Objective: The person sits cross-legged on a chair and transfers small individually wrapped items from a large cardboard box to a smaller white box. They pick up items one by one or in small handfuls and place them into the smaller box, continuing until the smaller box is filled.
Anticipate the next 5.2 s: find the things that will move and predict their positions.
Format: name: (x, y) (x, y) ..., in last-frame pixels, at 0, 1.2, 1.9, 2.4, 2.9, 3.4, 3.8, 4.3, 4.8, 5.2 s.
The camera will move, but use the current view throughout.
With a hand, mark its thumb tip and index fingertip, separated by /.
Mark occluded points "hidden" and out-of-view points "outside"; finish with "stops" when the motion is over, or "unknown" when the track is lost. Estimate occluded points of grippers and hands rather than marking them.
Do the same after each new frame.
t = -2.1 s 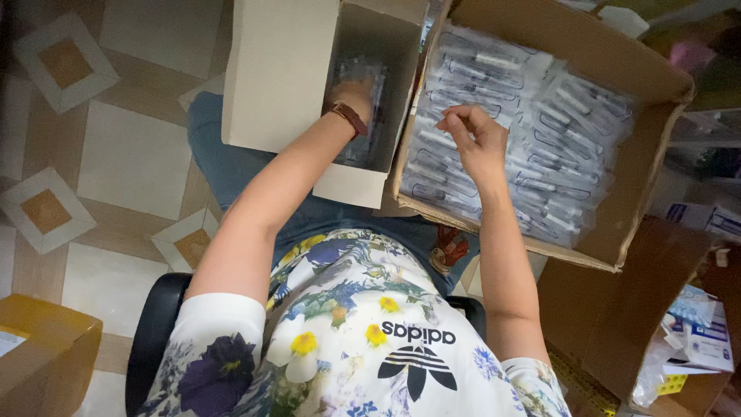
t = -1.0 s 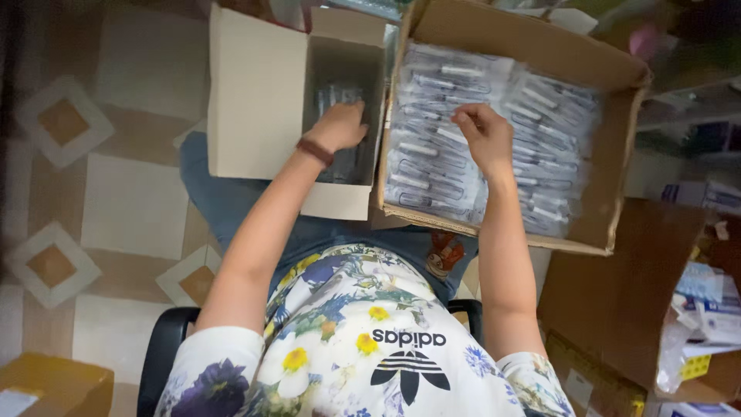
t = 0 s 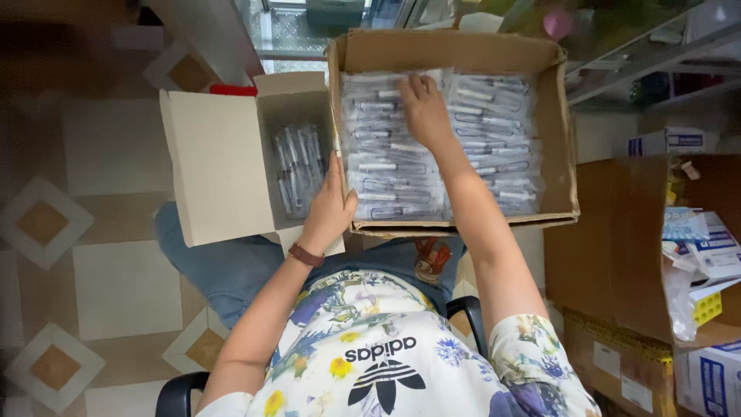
wrapped syringe: (394, 93) (363, 95) (304, 123) (312, 154) (309, 155) hidden hidden hidden hidden hidden
wrapped syringe: hidden hidden (384, 131) (384, 131) (384, 131) (384, 131) (384, 131) (389, 126) (392, 121) (322, 175)
left hand: (352, 193)/(329, 153) (349, 165)/(328, 130) (312, 147)/(291, 122) (306, 157)/(295, 143) (311, 188)/(310, 186) (339, 165)/(333, 148) (360, 198)/(331, 154) (366, 200)/(334, 157) (325, 172)/(305, 144) (333, 181)/(325, 152)
right hand: (412, 105)/(401, 82) (400, 140)/(384, 128) (376, 161)/(368, 149) (370, 173)/(364, 162) (366, 176)/(361, 162) (411, 142)/(408, 131) (418, 136)/(418, 119) (410, 137)/(408, 127) (420, 135)/(420, 130) (388, 153)/(375, 145)

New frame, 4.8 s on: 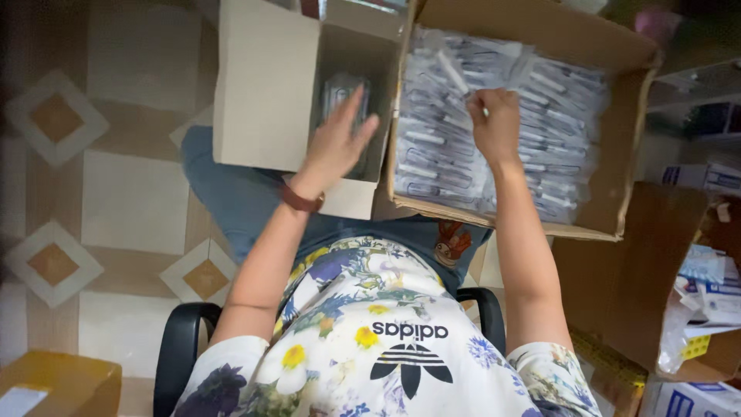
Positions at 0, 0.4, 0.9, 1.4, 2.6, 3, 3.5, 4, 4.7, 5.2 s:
wrapped syringe: (459, 79) (401, 108) (383, 94) (360, 92) hidden hidden hidden hidden hidden hidden
wrapped syringe: hidden hidden hidden hidden (438, 102) (442, 95) (440, 74) (384, 65) (369, 72) (365, 103)
left hand: (373, 121)/(357, 86) (389, 127)/(392, 92) (367, 112)/(363, 102) (354, 110)/(352, 99) (388, 114)/(379, 69) (399, 149)/(391, 92) (398, 139)/(398, 99) (407, 95)/(404, 76) (357, 110)/(355, 94) (358, 101)/(364, 98)
right hand: (473, 106)/(475, 100) (446, 113)/(437, 100) (450, 93)/(447, 75) (445, 107)/(442, 93) (463, 112)/(469, 98) (453, 122)/(466, 95) (446, 113)/(447, 108) (408, 120)/(416, 104) (442, 103)/(439, 97) (440, 101)/(438, 97)

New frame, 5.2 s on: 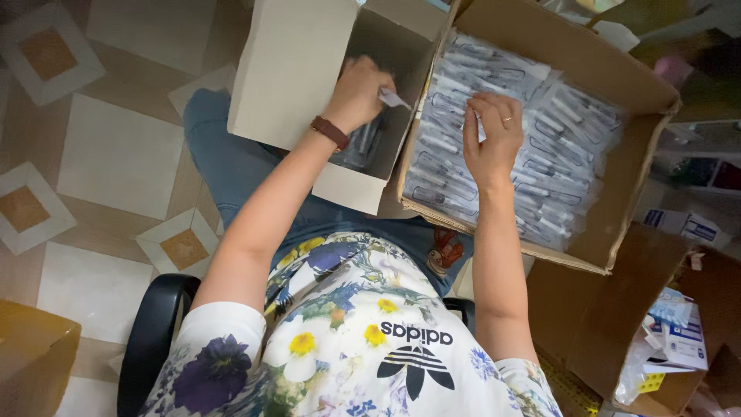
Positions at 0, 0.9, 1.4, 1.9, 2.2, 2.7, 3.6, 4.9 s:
wrapped syringe: (388, 96) (374, 104) hidden hidden hidden hidden hidden hidden
wrapped syringe: hidden hidden hidden (455, 108) (450, 104) (452, 101) (451, 92) (404, 62)
left hand: (380, 94)/(387, 92) (363, 142)/(365, 140) (365, 135)/(367, 133) (423, 146)/(423, 96) (415, 149)/(427, 120) (415, 149)/(429, 131) (438, 125)/(448, 105) (368, 86)/(375, 73)
right hand: (471, 109)/(470, 104) (466, 113)/(465, 107) (494, 104)/(494, 100) (469, 126)/(472, 101) (453, 128)/(460, 102) (449, 127)/(457, 106) (467, 111)/(468, 98) (498, 106)/(506, 87)

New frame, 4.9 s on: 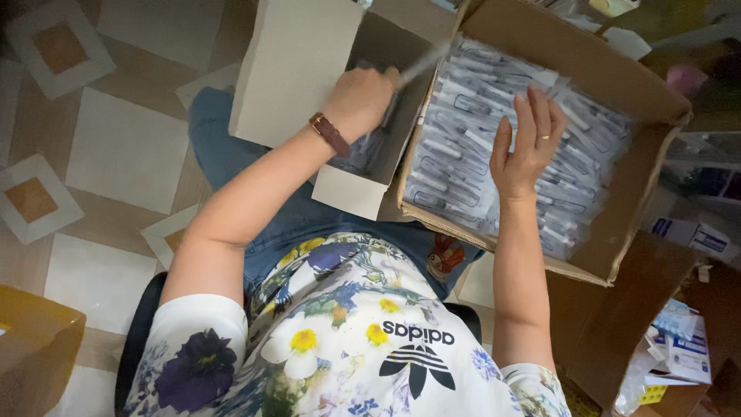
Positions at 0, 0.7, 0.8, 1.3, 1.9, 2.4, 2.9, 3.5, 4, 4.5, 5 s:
wrapped syringe: (415, 70) (355, 108) (354, 107) (349, 102) hidden hidden hidden hidden hidden hidden hidden
wrapped syringe: hidden hidden hidden hidden hidden hidden (453, 148) (449, 149) (462, 126) (407, 58) (410, 105)
left hand: (378, 92)/(385, 80) (340, 131)/(346, 112) (345, 144)/(350, 121) (351, 135)/(353, 110) (391, 159)/(397, 121) (399, 172)/(403, 128) (399, 171)/(404, 126) (400, 166)/(405, 124) (443, 134)/(447, 107) (411, 67)/(405, 47) (400, 95)/(414, 95)
right hand: (507, 116)/(515, 97) (505, 114)/(511, 100) (504, 115)/(509, 101) (503, 115)/(507, 102) (488, 119)/(489, 110) (492, 138)/(496, 123) (471, 162)/(474, 140) (447, 175)/(445, 153) (461, 138)/(469, 126) (478, 134)/(477, 126) (468, 138)/(470, 130)

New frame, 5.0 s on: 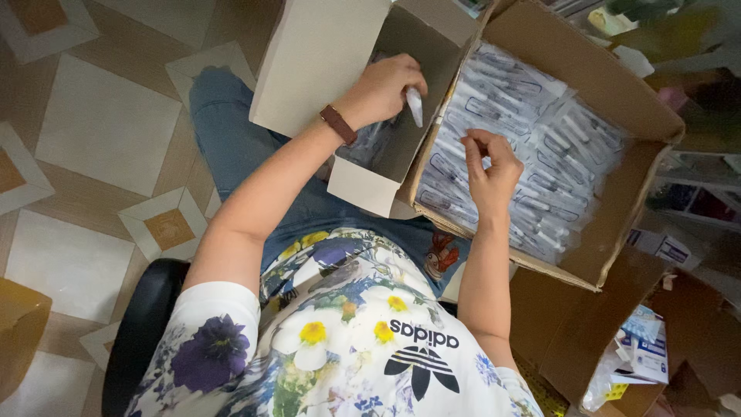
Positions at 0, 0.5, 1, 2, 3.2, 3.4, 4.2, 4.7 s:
wrapped syringe: (413, 102) (419, 75) (412, 91) (399, 93) (393, 106) (390, 104) hidden hidden
left hand: (405, 91)/(419, 92) (416, 89)/(414, 69) (407, 98)/(407, 91) (402, 85)/(411, 71) (382, 144)/(389, 143) (384, 143)/(388, 143) (386, 118)/(386, 117) (426, 140)/(425, 96)
right hand: (469, 140)/(472, 133) (462, 143)/(465, 135) (455, 148)/(456, 140) (452, 146)/(452, 136) (448, 146)/(448, 135) (447, 147)/(447, 138) (451, 145)/(453, 137) (457, 179)/(461, 160)

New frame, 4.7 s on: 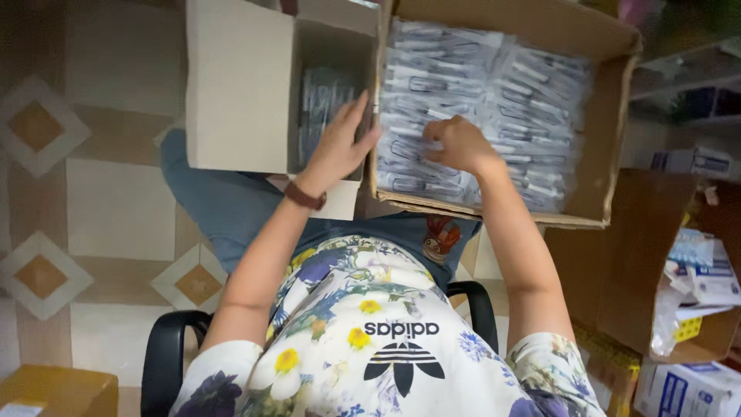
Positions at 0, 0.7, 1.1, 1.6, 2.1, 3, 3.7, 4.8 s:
wrapped syringe: (419, 137) (423, 122) (409, 132) (328, 51) (336, 94) (342, 104) hidden hidden
left hand: (379, 131)/(365, 90) (380, 144)/(367, 105) (396, 146)/(408, 127) (325, 91)/(314, 76) (340, 89)/(333, 88) (343, 113)/(342, 112) (327, 113)/(326, 113) (332, 64)/(338, 48)
right hand: (428, 157)/(427, 137) (435, 131)/(433, 125) (411, 135)/(404, 127) (447, 107)/(436, 99) (432, 120)/(421, 111) (432, 120)/(421, 111) (439, 124)/(433, 116) (427, 140)/(428, 137)

